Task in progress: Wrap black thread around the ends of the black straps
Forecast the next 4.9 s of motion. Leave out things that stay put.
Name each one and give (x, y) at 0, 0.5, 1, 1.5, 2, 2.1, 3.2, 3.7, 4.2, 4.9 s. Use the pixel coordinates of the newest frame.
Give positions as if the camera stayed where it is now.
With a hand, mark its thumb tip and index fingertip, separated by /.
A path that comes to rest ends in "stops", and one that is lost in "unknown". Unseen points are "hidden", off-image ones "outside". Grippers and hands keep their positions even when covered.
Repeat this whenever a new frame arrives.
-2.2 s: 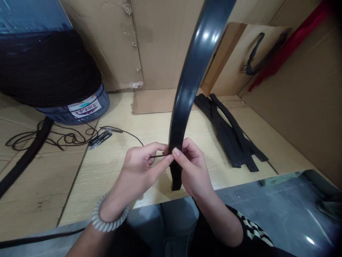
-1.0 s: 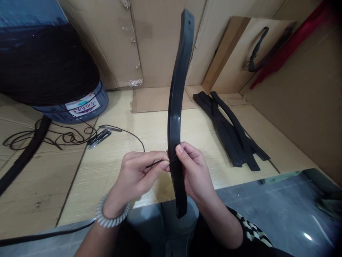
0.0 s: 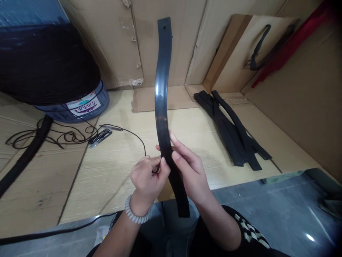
curved black strap: (162, 125) (164, 127) (168, 128) (167, 127) (171, 129) (172, 128) (176, 126) (175, 125) (174, 134) (167, 136)
left hand: (162, 158)/(162, 165) (164, 160)/(162, 165) (164, 162)/(161, 167) (165, 161)/(162, 167) (168, 161)/(167, 167) (168, 161)/(167, 168) (169, 174)/(168, 177) (166, 175)/(169, 180) (177, 175)/(181, 181) (176, 182)/(180, 192)
right hand: (170, 152)/(167, 131) (166, 153)/(166, 132) (171, 156)/(171, 137) (169, 155)/(172, 138) (166, 151)/(172, 139) (168, 150)/(173, 140) (177, 158)/(178, 142) (178, 162)/(179, 144) (182, 155)/(167, 143) (180, 162)/(166, 144)

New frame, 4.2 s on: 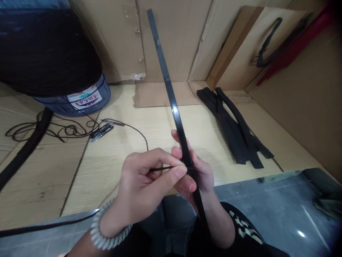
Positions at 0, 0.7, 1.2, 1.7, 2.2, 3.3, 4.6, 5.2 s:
curved black strap: (180, 128) (173, 130) (172, 130) (171, 130) (172, 136) (165, 135) (184, 129) (180, 130)
black thread: (145, 140) (145, 140) (146, 140) (147, 140) (147, 141) (147, 141) (146, 140) (142, 134)
left hand: (182, 169)/(189, 175) (182, 176)/(186, 187) (180, 170)/(183, 174) (178, 164)/(182, 168) (179, 179)/(183, 185) (178, 177)/(179, 180) (177, 162)/(171, 170) (178, 161)/(180, 155)
right hand: (188, 149)/(172, 138) (187, 156)/(171, 138) (184, 156)/(176, 139) (185, 159)/(174, 139) (185, 159)/(174, 143) (182, 159)/(164, 142) (187, 148)/(176, 134) (189, 149)/(176, 134)

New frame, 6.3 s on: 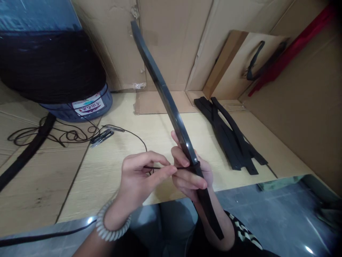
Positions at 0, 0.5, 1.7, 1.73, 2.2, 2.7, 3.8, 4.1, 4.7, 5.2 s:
curved black strap: (182, 132) (180, 134) (165, 136) (164, 134) (156, 122) (152, 113) (164, 122) (160, 119) (175, 126) (202, 130)
left hand: (174, 165)/(167, 167) (176, 166)/(172, 175) (161, 156)/(161, 152) (165, 158)/(164, 154) (161, 158)/(164, 159) (154, 162)/(160, 163) (156, 166)/(162, 174) (151, 163)/(160, 166) (160, 162)/(163, 162) (169, 172)/(167, 179)
right hand: (189, 151)/(174, 137) (186, 158)/(174, 143) (171, 153)/(166, 135) (170, 153)/(167, 135) (162, 156)/(164, 134) (159, 163)/(159, 140) (167, 166)/(175, 154) (178, 166)/(179, 177) (173, 177)/(178, 189) (174, 169)/(181, 175)

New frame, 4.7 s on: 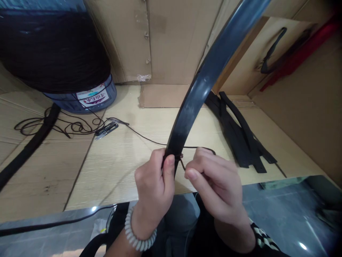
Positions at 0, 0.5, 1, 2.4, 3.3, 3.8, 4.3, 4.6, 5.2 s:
curved black strap: (186, 118) (216, 124) (208, 172) (164, 163) (205, 173) (204, 165) (186, 144) (187, 144) (183, 139)
black thread: (150, 140) (156, 135) (155, 155) (154, 151) (179, 139) (175, 144) (171, 126) stops
left hand: (169, 156)/(172, 156) (178, 166)/(176, 174) (188, 183)/(179, 185) (143, 182)/(135, 186) (157, 189)/(142, 202) (159, 184)/(143, 200) (148, 176)/(153, 184) (151, 176)/(158, 170) (149, 172)/(150, 175)
right hand: (186, 171)/(191, 185) (185, 163)/(192, 170) (184, 168)/(200, 167) (221, 121)/(243, 106) (169, 170)/(148, 161) (160, 180)/(161, 179) (160, 189)/(163, 194) (160, 194)/(164, 199) (158, 191)/(161, 189)

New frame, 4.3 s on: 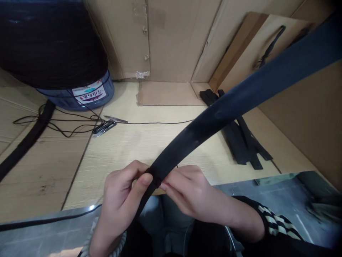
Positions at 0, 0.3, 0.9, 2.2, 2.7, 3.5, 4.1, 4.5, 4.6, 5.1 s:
curved black strap: (187, 141) (188, 141) (184, 136) (173, 126) (171, 124) (186, 129) (184, 129) (181, 133) (179, 134) (187, 134)
black thread: (171, 123) (171, 123) (170, 123) (151, 123) (150, 124) (157, 123) (159, 123) stops
left hand: (149, 173)/(154, 181) (152, 174)/(159, 167) (150, 169)/(150, 172) (154, 159)/(162, 166) (161, 162)/(165, 163) (169, 169)/(174, 156) (164, 163)/(172, 164) (168, 169)/(176, 165) (168, 169)/(176, 167) (160, 173)/(159, 151)
right hand: (161, 186)/(164, 191) (161, 191)/(165, 196) (159, 188)/(162, 186) (173, 170)/(179, 168) (174, 169)/(176, 164) (190, 162)/(185, 162) (183, 164)/(179, 162) (185, 166)/(180, 167) (184, 165)/(180, 166) (188, 159)/(182, 160)

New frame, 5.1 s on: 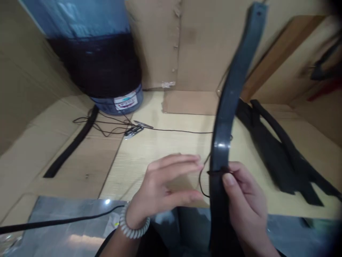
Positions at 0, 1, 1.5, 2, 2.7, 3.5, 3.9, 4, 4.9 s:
curved black strap: (221, 146) (232, 144) (224, 149) (231, 157) (281, 165) (292, 170) (288, 170) (290, 171) (217, 141)
black strap with thread-wrapped middle: (75, 145) (2, 155) hidden hidden (215, 177) (225, 181) hidden hidden (184, 151)
black thread: (192, 132) (205, 131) (203, 133) (210, 151) (232, 150) (239, 150) (234, 150) (234, 150) (242, 143)
left hand: (193, 182)/(192, 160) (24, 152)/(9, 155) unknown
right hand: (222, 173)/(214, 173) (228, 171)/(227, 171) (223, 177)/(222, 176) (232, 185)/(227, 183) (283, 201)/(268, 199) (291, 208)/(276, 205) (287, 209)/(272, 205) (290, 211)/(275, 207) (222, 161)/(213, 162)

